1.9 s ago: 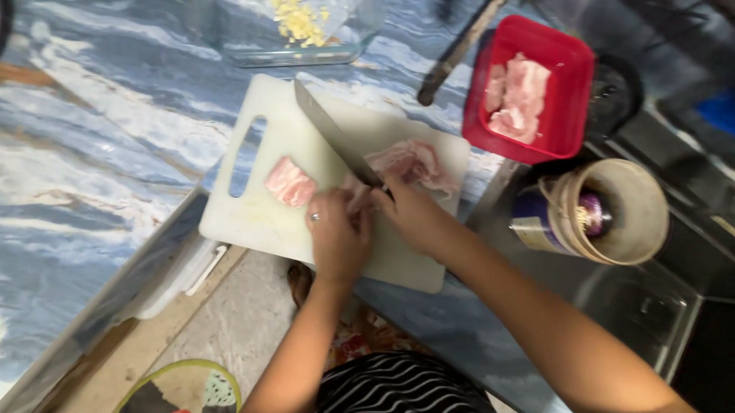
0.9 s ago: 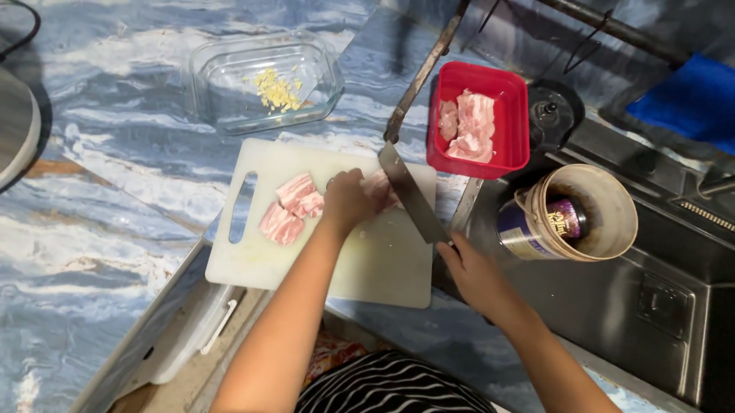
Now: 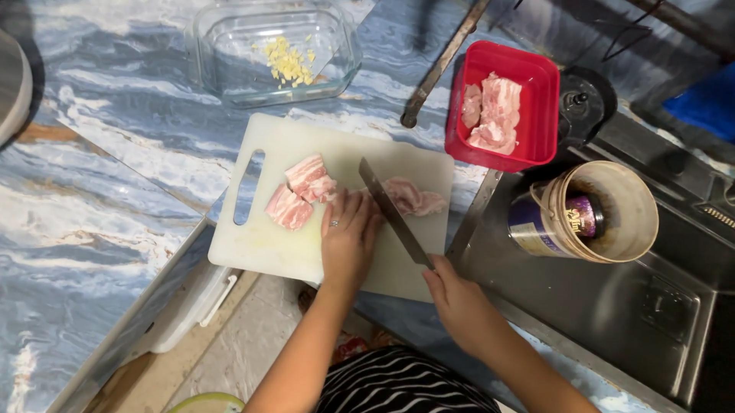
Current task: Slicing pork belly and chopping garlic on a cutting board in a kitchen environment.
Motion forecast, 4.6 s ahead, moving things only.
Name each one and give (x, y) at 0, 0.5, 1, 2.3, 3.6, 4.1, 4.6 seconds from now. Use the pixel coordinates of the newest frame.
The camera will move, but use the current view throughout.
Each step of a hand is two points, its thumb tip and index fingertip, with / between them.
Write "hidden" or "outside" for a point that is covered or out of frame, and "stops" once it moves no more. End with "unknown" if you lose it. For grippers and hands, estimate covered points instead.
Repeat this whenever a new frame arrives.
cleaver with black handle: (404, 232) (410, 242) (375, 190) (503, 225) (454, 236) (452, 234) (476, 229)
pink pork belly chunk: (361, 204) (359, 201) (364, 200) (340, 210) stops
fatty irregular pork piece: (411, 198) (411, 198) (411, 198) (418, 189) (386, 195) (385, 180) (405, 158)
left hand: (376, 219)/(366, 199) (375, 213)/(368, 195) (377, 214)/(371, 198) (416, 192)/(400, 188) (384, 196)/(378, 178) (378, 180)/(375, 167) (392, 173)/(399, 161)
right hand: (427, 273)/(427, 263) (428, 278)/(431, 267) (398, 239)/(404, 228) (516, 274)/(509, 270) (470, 271)/(466, 271) (470, 268)/(464, 269) (493, 270)/(495, 263)

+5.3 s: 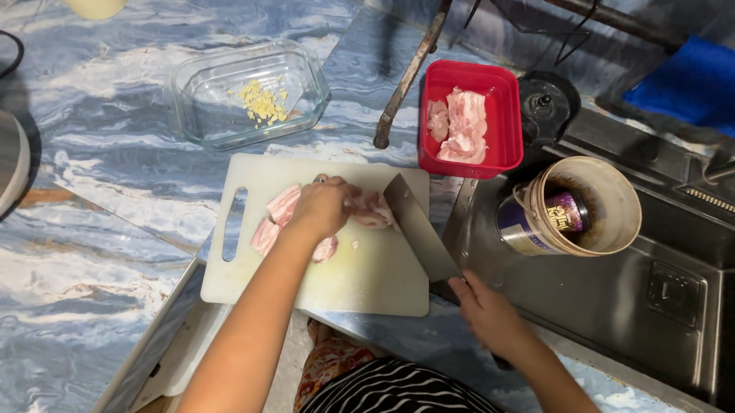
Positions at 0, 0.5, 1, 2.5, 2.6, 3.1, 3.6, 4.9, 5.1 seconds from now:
cleaver with black handle: (433, 250) (454, 242) (458, 261) (429, 254) (425, 238) (426, 229) (424, 216) (405, 239) (402, 267)
fatty irregular pork piece: (370, 209) (374, 214) (389, 215) (399, 220) (399, 221) (398, 219) (396, 215) (380, 214) (382, 209)
left hand: (346, 210)/(359, 191) (367, 221)/(367, 222) (399, 227)/(392, 206) (383, 247)/(386, 214) (383, 249)/(388, 216) (385, 247)/(391, 213) (384, 246)/(390, 210) (374, 212)/(372, 209) (373, 214)/(372, 210)
right hand: (452, 280)/(453, 275) (479, 283)/(473, 282) (477, 301)/(465, 293) (441, 286)/(426, 277) (437, 270)/(425, 275) (432, 265)/(421, 260) (423, 247)/(415, 243) (406, 270)/(404, 264) (401, 308)/(400, 297)

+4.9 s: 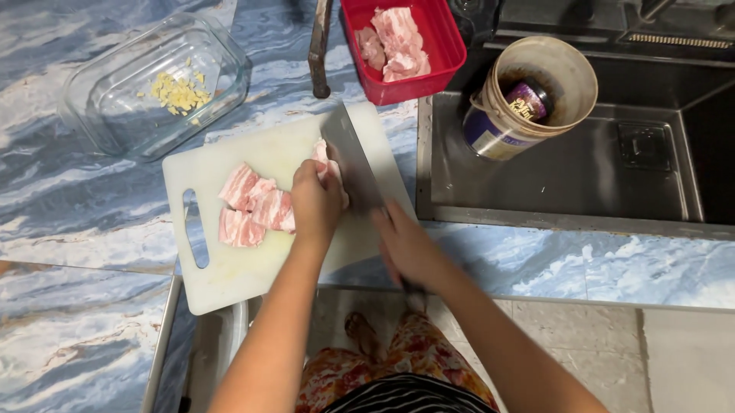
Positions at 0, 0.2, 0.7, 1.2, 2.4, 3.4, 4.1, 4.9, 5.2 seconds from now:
cleaver with black handle: (364, 187) (370, 214) (368, 218) (375, 172) (413, 176) (437, 173) (379, 212) (406, 200) (407, 201)
fatty irregular pork piece: (326, 166) (326, 158) (329, 161) (338, 190) (322, 226) (287, 267) stops
small reddish pork piece: hidden hidden hidden (353, 191) (353, 191) (345, 168) (322, 238) stops
left hand: (328, 172)/(324, 170) (328, 175)/(325, 171) (328, 168)/(323, 175) (324, 170)/(318, 175) (297, 165)/(298, 159) (360, 184)/(348, 175) (222, 221)/(207, 218) (310, 190)/(290, 182) (262, 171)/(249, 152)
right hand: (374, 215)/(372, 212) (381, 252)/(379, 244) (374, 256)/(372, 239) (385, 206)/(383, 203) (435, 214)/(423, 208) (466, 212)/(454, 210) (412, 241)/(407, 241) (436, 229)/(431, 227) (438, 229)/(432, 228)

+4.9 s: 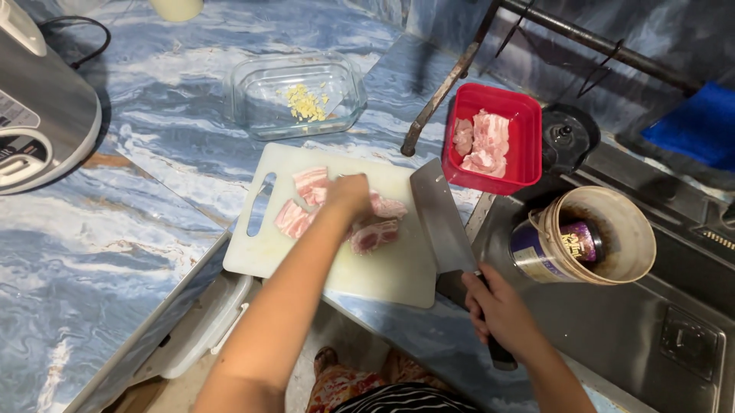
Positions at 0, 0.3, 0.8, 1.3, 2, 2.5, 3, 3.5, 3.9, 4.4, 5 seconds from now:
cleaver with black handle: (451, 243) (452, 243) (415, 260) (443, 250) (462, 249) (488, 254) (432, 253) (443, 254) (449, 252) (451, 253) (433, 229)
square pork belly piece: (294, 219) (294, 219) (294, 219) (297, 208) (302, 187) (302, 187) (302, 187) (316, 194) (328, 200) stops
striped pork belly piece: (312, 185) (312, 185) (319, 175) (351, 193) (361, 191) (362, 190) (355, 195) stops
pink pork belly chunk: (336, 219) (336, 219) (336, 219) (336, 219) (336, 219) (336, 219) (336, 219) (318, 227) (339, 237) (344, 235) (340, 231)
left hand: (376, 205)/(364, 193) (349, 174)/(347, 157) (319, 179)/(311, 171) (328, 205)/(319, 192) (360, 189)/(364, 166) (382, 183)/(377, 162) (377, 236)/(370, 220) (315, 205)/(305, 185) (336, 226)/(314, 193) (342, 239)/(337, 220) (320, 186)/(313, 183)
right hand: (467, 278)/(462, 277) (468, 277)/(463, 277) (444, 298)/(442, 280) (469, 291)/(465, 273) (479, 290)/(474, 288) (500, 296)/(499, 306) (452, 285)/(454, 271) (459, 289)/(455, 285) (463, 289)/(462, 292) (463, 293)/(461, 281) (436, 283)/(439, 253)

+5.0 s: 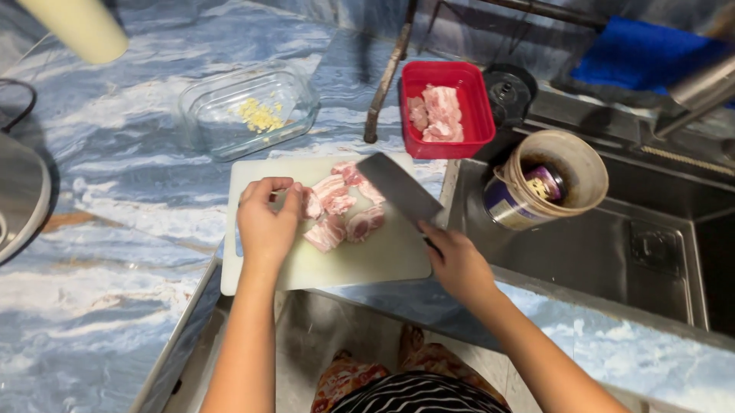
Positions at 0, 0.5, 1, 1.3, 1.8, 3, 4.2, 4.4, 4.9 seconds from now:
purple labelled cup: (543, 184) (543, 184) (543, 184) (540, 172) (562, 153) (532, 142) (554, 179) stops
small dark lean pork scrap: (417, 114) (417, 114) (417, 114) (417, 114) (417, 114) (417, 114) (433, 110) (437, 111) (471, 81)
left hand: (297, 187)/(290, 186) (401, 193)/(400, 194) (540, 199)/(535, 200) (547, 200)/(539, 202) (537, 209)/(538, 208) (504, 196)/(499, 198) (455, 117)/(424, 97) (455, 121)/(445, 116) (477, 89)/(477, 82)
right hand: (429, 251)/(425, 222) (426, 246)/(419, 225) (572, 173)/(556, 161) (543, 195)/(552, 190) (580, 172)/(578, 176) (553, 167)/(555, 177) (602, 209)/(606, 197) (595, 216)/(600, 205) (556, 201)/(554, 192)

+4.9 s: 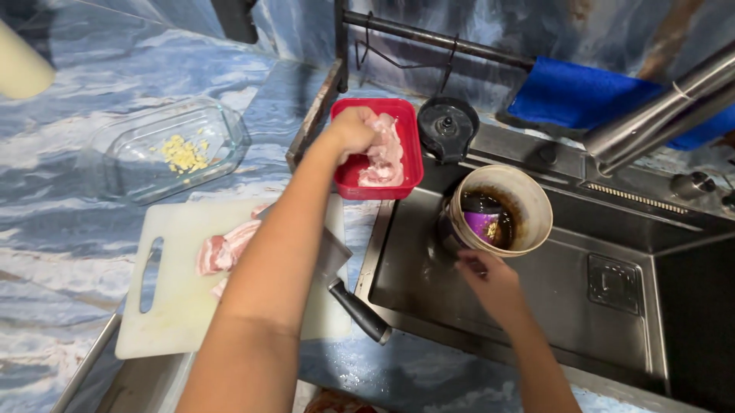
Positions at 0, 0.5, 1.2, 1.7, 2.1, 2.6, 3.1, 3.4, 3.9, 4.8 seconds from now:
red plastic container: (378, 148) (378, 148) (378, 148) (378, 148) (366, 152) (397, 200) (538, 270) (605, 284) (661, 289) (624, 259)
small dark lean pork scrap: (378, 128) (365, 147) (235, 264) (240, 262) stops
long pork belly slab: (385, 158) (385, 158) (385, 158) (385, 158) (367, 158) (395, 204) (529, 256) (592, 275) (687, 342) (651, 270)
left hand: (382, 138)/(380, 132) (372, 155)/(371, 142) (235, 250)/(244, 239) (216, 273)/(221, 255) (228, 235)/(224, 225) (359, 194)/(369, 210) (508, 281)/(490, 263) (605, 295)/(565, 262) (639, 312)/(648, 258) (585, 252)/(570, 247)
right hand: (460, 266)/(461, 254) (441, 269)/(444, 258) (245, 270)/(244, 235) (263, 260)/(253, 246) (398, 176)/(429, 165) (459, 227)/(447, 218) (529, 302)/(549, 279) (557, 298)/(574, 272) (677, 330)/(660, 316) (703, 287)/(701, 263)

